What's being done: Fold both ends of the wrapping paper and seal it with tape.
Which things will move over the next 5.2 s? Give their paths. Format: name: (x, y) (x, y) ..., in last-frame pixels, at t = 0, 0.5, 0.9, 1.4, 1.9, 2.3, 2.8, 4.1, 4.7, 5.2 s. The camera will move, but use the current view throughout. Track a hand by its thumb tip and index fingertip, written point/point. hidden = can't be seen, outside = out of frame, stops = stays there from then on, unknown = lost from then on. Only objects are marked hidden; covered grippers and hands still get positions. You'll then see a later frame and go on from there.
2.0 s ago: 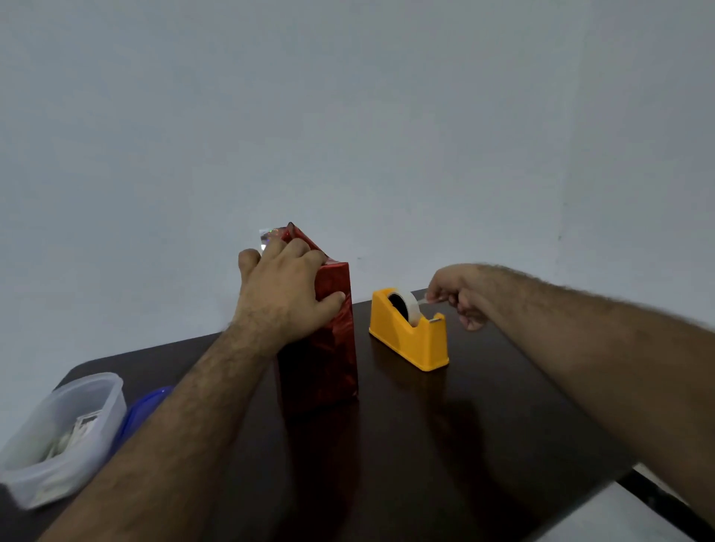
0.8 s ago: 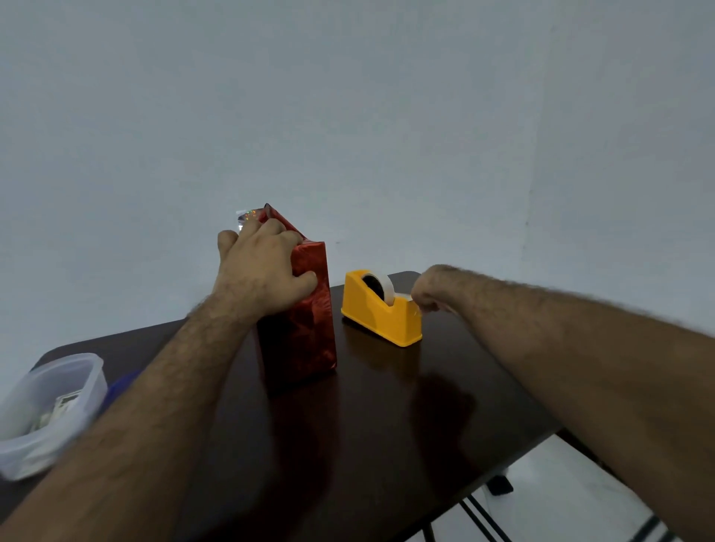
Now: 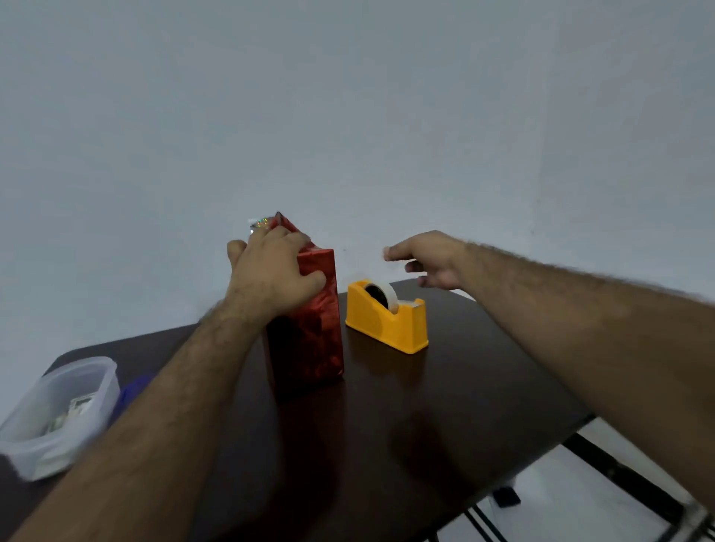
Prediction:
red foil-wrapped box: (303, 313) (303, 308) (301, 306) (292, 308) (292, 308) (288, 311) (293, 312) (298, 314) (297, 313) (297, 308)
piece of clear tape: (385, 253) (309, 200) (298, 210) (276, 208) (258, 210) (243, 212) (254, 244) (260, 262) (258, 258) hidden
left hand: (322, 273)/(310, 250) (304, 210)/(300, 219) (298, 216)/(289, 217) (271, 214)/(278, 218) (254, 217)/(267, 220) (237, 218)/(241, 221) (249, 248)/(245, 250) (264, 258)/(246, 251) (272, 256)/(232, 270) (254, 234)/(235, 238)
right hand: (382, 258)/(386, 258) (307, 196)/(307, 204) (297, 201)/(301, 209) (282, 208)/(279, 211) (291, 225)/(292, 214) (275, 261)/(280, 261) (271, 265)/(278, 265) (272, 262)/(286, 259) (273, 262)/(287, 260) (273, 253)/(284, 254)

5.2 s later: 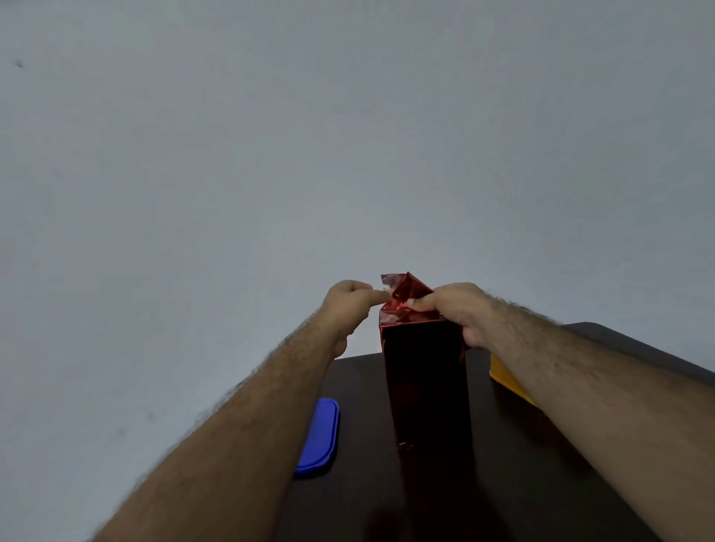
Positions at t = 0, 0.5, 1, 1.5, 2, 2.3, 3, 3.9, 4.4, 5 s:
left hand: (388, 292)/(373, 294) (388, 300)/(384, 297) (394, 289)/(396, 295) (384, 283)/(385, 281) (406, 296)/(403, 288) (410, 295)/(404, 290) (404, 305)/(408, 290) (406, 292)/(402, 281) (402, 295)/(402, 284) (393, 288)/(391, 266)
right hand: (404, 310)/(416, 308) (409, 293)/(411, 287) (409, 280)/(411, 280) (408, 280)/(410, 279) (408, 275)/(409, 280) (415, 282)/(414, 269) (432, 295)/(418, 291) (424, 296)/(417, 281) (424, 282)/(423, 275) (420, 278)/(424, 275)

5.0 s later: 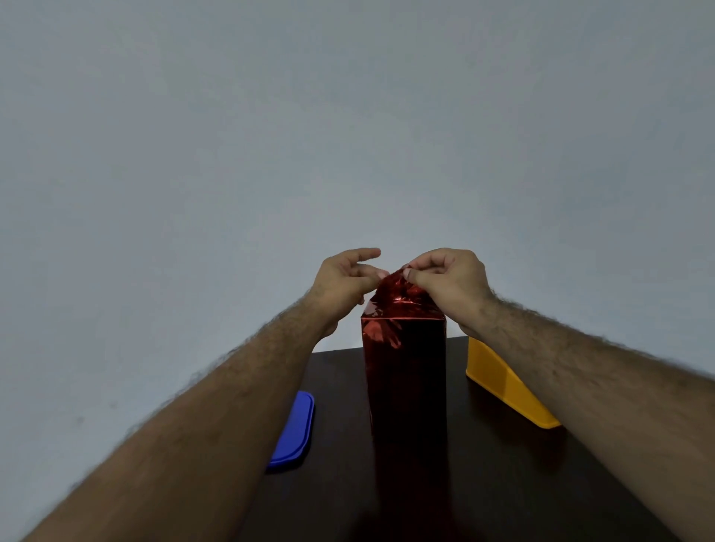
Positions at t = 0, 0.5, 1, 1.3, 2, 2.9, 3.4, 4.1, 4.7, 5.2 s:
red foil-wrapped box: (404, 364) (403, 365) (404, 370) (405, 370) (406, 369) (402, 370) (402, 376) (411, 379) stops
left hand: (378, 281)/(378, 259) (393, 293)/(393, 284) (388, 303)/(392, 293) (385, 305)/(394, 297) (386, 309)/(399, 310) (396, 300)/(403, 298) (402, 304)/(405, 303) (417, 303)/(413, 302) (408, 306)/(404, 309) (406, 307)/(403, 310)
right hand: (406, 272)/(410, 270) (412, 276)/(409, 266) (399, 345)/(400, 298) (403, 338)/(401, 303) (419, 324)/(409, 302) (429, 322)/(406, 301) (428, 316)/(412, 301) (446, 312)/(415, 303) (531, 354)/(548, 352) (548, 373)/(548, 371)

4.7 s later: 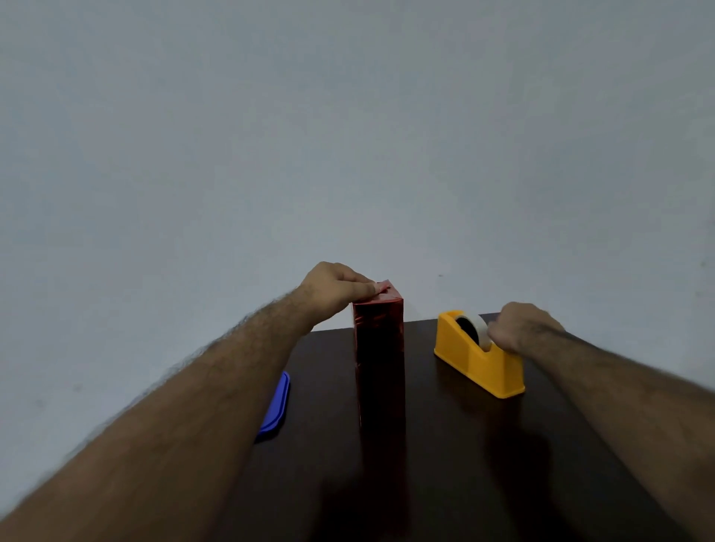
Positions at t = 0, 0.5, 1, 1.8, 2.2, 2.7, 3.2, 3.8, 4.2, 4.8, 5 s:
piece of clear tape: hidden hidden (503, 336) (512, 348) (518, 354) (437, 252) (391, 277) (383, 290) stops
right hand: (491, 333)/(507, 331) (506, 350)/(506, 348) (509, 341)/(504, 344) (513, 359)/(521, 356) (517, 356)/(525, 359) (441, 249)/(440, 254) (388, 268)/(398, 270) (390, 291)/(396, 283) (373, 285)/(421, 294) (384, 283)/(395, 285) (380, 290)/(391, 291)

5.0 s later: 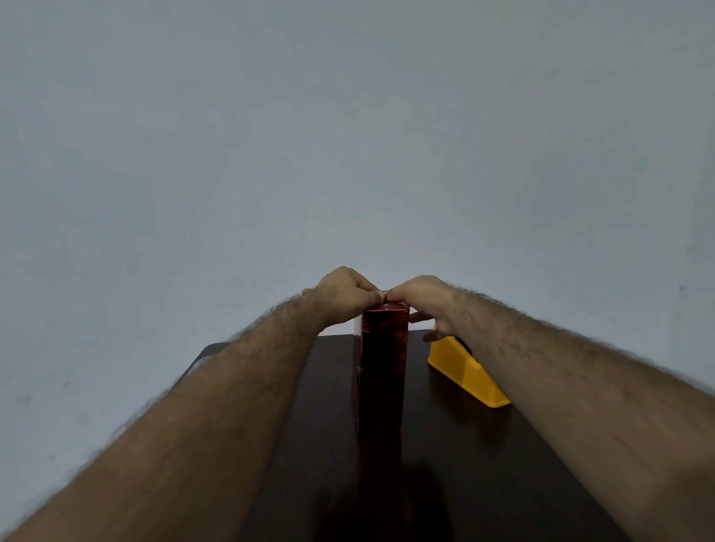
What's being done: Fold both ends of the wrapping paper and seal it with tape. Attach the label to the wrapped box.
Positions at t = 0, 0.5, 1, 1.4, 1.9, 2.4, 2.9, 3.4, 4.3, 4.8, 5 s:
red foil-wrapped box: (382, 362) (384, 362) (386, 362) (389, 363) (386, 366) (389, 360) (377, 370) (382, 387) (382, 416) stops
left hand: (387, 293)/(387, 299) (381, 293)/(383, 296) (384, 293)/(386, 299) (374, 276)/(382, 280) (411, 334)/(383, 291) (379, 326)/(367, 289) (390, 302)/(367, 291) (337, 315)/(351, 316) (342, 363)/(350, 371) (214, 360)/(213, 344) (200, 408)/(161, 373)
right hand: (382, 297)/(391, 299) (399, 302)/(391, 309) (384, 306)/(385, 312) (397, 301)/(393, 306) (406, 292)/(405, 292) (390, 291)/(387, 283) (378, 288)/(378, 281) (363, 328)/(392, 314) (385, 358)/(389, 369) (273, 341)/(285, 338) (210, 361)/(211, 361)

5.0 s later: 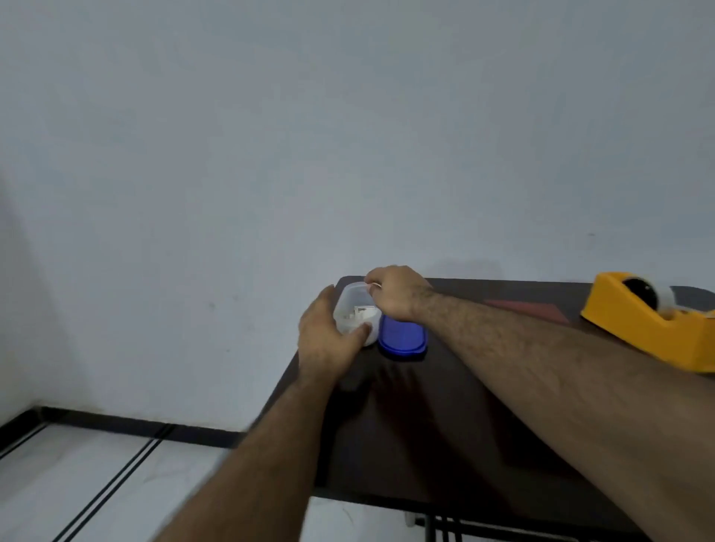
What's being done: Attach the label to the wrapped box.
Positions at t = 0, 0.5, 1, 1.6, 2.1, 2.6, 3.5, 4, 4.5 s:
white sticker label: hidden hidden (355, 269) (384, 320) (363, 309) (386, 314) (385, 323) (386, 326) (430, 309)
yellow label backing paper: hidden hidden (355, 269) (384, 320) (363, 309) (386, 314) (381, 323) (374, 323) (375, 317)
left hand: (366, 323)/(330, 289) (368, 325)/(341, 306) (368, 320)/(349, 299) (365, 321)/(354, 316) (346, 315)/(333, 311) (359, 316)/(353, 307) (376, 337)/(375, 337) (360, 322)/(363, 333) (350, 322)/(356, 333)
right hand: (370, 284)/(367, 285) (364, 325)/(360, 322) (374, 264)/(360, 259) (392, 326)/(389, 320) (382, 337)/(389, 324) (396, 335)/(410, 317) (387, 339)/(402, 312) (395, 340)/(412, 313) (465, 308)/(475, 296)

